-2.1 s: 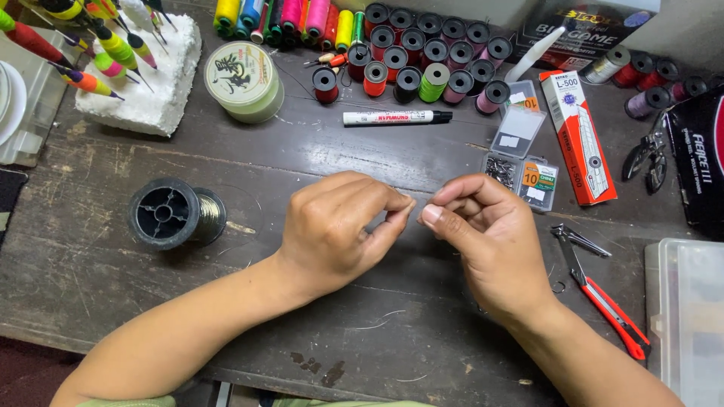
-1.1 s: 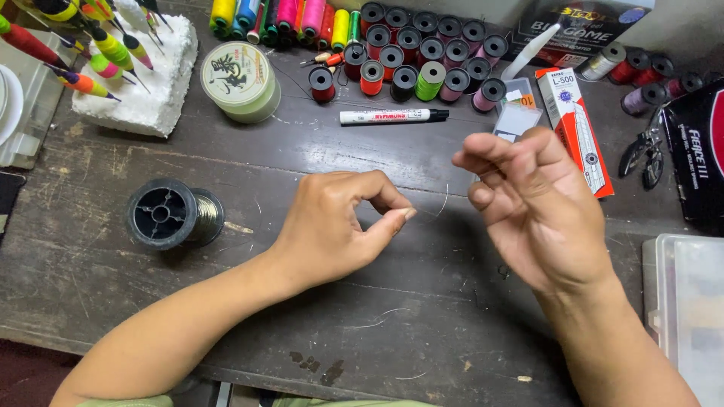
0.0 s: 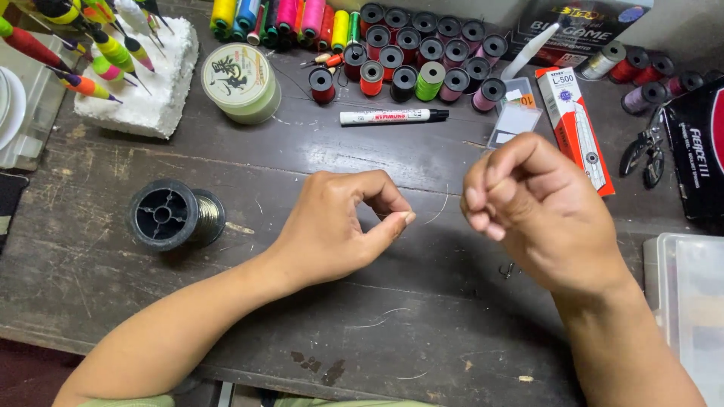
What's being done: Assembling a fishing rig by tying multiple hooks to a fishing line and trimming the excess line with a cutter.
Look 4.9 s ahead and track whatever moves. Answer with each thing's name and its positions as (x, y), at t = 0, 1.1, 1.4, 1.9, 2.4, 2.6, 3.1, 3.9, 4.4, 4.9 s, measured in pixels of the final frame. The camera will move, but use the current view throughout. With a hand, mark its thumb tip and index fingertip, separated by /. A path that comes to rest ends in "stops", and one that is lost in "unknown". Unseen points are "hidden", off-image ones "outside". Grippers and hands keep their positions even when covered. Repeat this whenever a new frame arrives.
thin clear fishing line with hooks: (437, 206) (418, 212) (418, 212) (417, 211) (415, 211) (411, 213) (438, 197) (460, 191) (462, 187) (473, 177)
left hand: (407, 216)/(400, 221) (407, 212)/(396, 215) (405, 208)/(394, 215) (406, 206)/(391, 214) (410, 209)/(395, 218) (407, 210)/(393, 221) (400, 209)/(394, 212) (401, 209)/(415, 210) (405, 208)/(417, 212) (407, 193)/(416, 195)
right hand: (491, 185)/(494, 188) (423, 223)/(441, 208) (424, 223)/(443, 208) (424, 220)/(442, 208) (416, 217)/(409, 186) (415, 218)/(410, 202) (513, 156)/(512, 158) (567, 134)/(573, 135) (577, 122)/(582, 125) (602, 108)/(610, 114)

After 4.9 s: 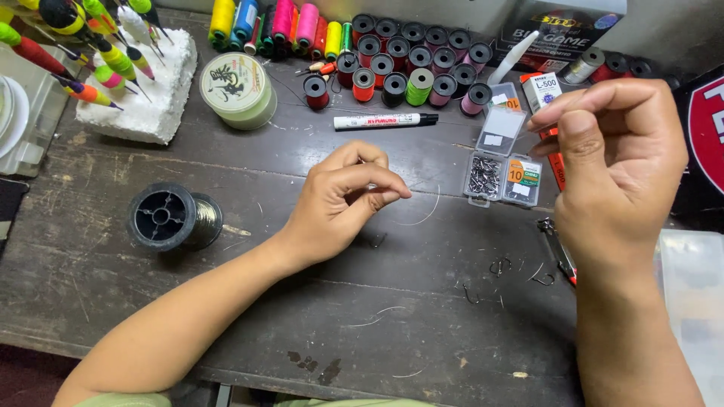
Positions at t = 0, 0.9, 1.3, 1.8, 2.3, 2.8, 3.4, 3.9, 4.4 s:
thin clear fishing line with hooks: (458, 172) (414, 197) (426, 188) (427, 178) (425, 161) (426, 193) (424, 212) (419, 214) (422, 219)
left hand: (397, 190)/(405, 192) (391, 198)/(402, 200) (373, 175)/(385, 181) (362, 167)/(377, 174) (359, 156)/(359, 160) (398, 201)/(405, 199) (418, 213)/(418, 217) (408, 211)/(408, 211) (414, 219)/(416, 215)
right hand: (573, 104)/(582, 110) (432, 201)/(424, 202) (468, 187)/(470, 181) (483, 176)/(489, 187) (490, 164)/(495, 175) (452, 182)/(455, 186) (428, 214)/(430, 216) (429, 218)/(421, 213) (422, 221)/(421, 223)

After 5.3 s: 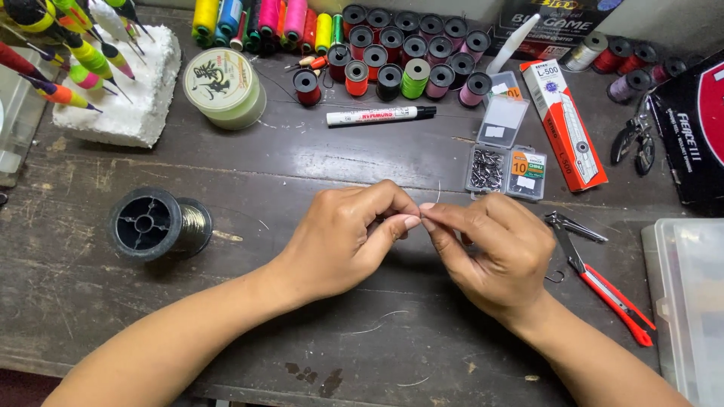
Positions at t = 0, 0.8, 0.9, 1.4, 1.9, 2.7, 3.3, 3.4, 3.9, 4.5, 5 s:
right hand: (429, 214)/(428, 209) (427, 216)/(424, 210) (427, 216)/(424, 211) (424, 219)/(423, 204) (424, 219)/(426, 206) (430, 208)/(425, 205) (434, 204)/(431, 192) (433, 203)/(428, 196) (431, 214)/(423, 212) (437, 211)/(430, 212) (437, 210)/(433, 194)

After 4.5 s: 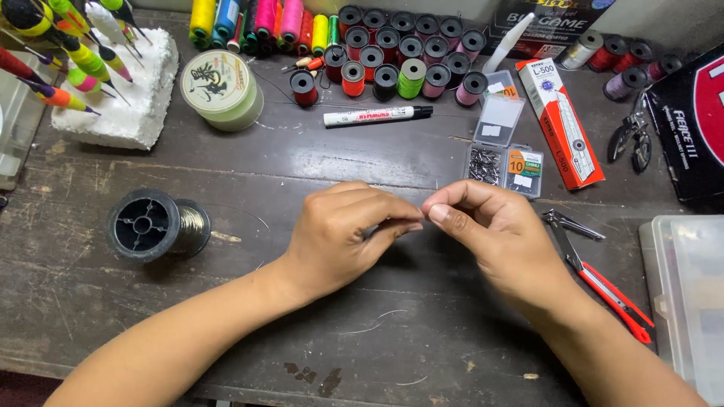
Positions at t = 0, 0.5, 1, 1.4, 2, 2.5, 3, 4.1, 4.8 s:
left hand: (419, 220)/(415, 218) (417, 219)/(413, 219) (413, 212)/(410, 215) (414, 215)/(412, 216) (405, 209)/(400, 212) (413, 213)/(415, 211) (402, 217)/(411, 221) (409, 219)/(411, 218) (401, 222)/(418, 221)
right hand: (432, 211)/(425, 212) (431, 210)/(428, 194) (425, 205)/(425, 196) (430, 209)/(427, 199) (427, 212)/(422, 211) (431, 218)/(428, 225) (428, 221)/(425, 232) (435, 215)/(424, 212) (436, 215)/(431, 228)

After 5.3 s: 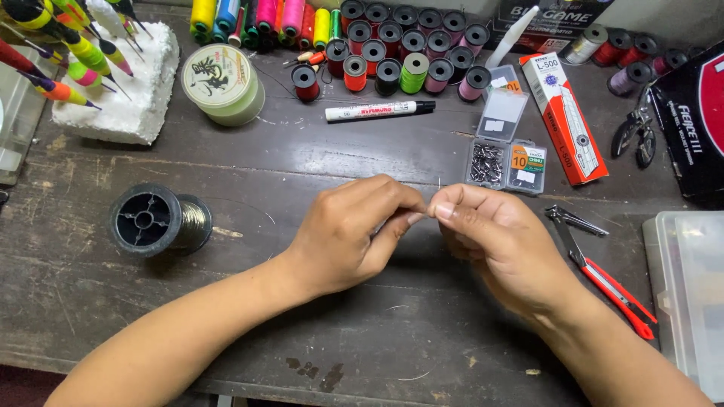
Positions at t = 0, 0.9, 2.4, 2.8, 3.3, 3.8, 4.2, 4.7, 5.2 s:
right hand: (439, 210)/(433, 221) (435, 211)/(434, 208) (432, 207)/(427, 200) (431, 211)/(431, 213) (440, 211)/(437, 222) (425, 220)/(426, 235) (423, 229)/(418, 238) (430, 216)/(417, 205) (516, 186)/(504, 192)

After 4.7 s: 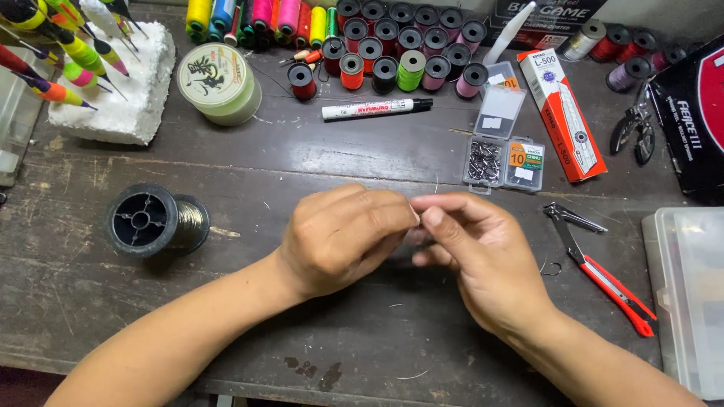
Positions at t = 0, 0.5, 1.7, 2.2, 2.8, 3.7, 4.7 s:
thin clear fishing line with hooks: (417, 220) (434, 215) (434, 222) (415, 228) (418, 238) (416, 240) (419, 232)
left hand: (404, 221)/(413, 215) (395, 199)/(399, 206) (397, 212)/(404, 213) (401, 216)/(402, 219) (406, 223)/(407, 224) (411, 225)/(404, 226) (418, 232)/(411, 236)
right hand: (428, 215)/(414, 204) (513, 184)/(501, 190) (468, 227)/(470, 223) (422, 243)/(440, 224) (423, 241)/(441, 225) (426, 243)/(446, 233) (416, 246)/(419, 217)

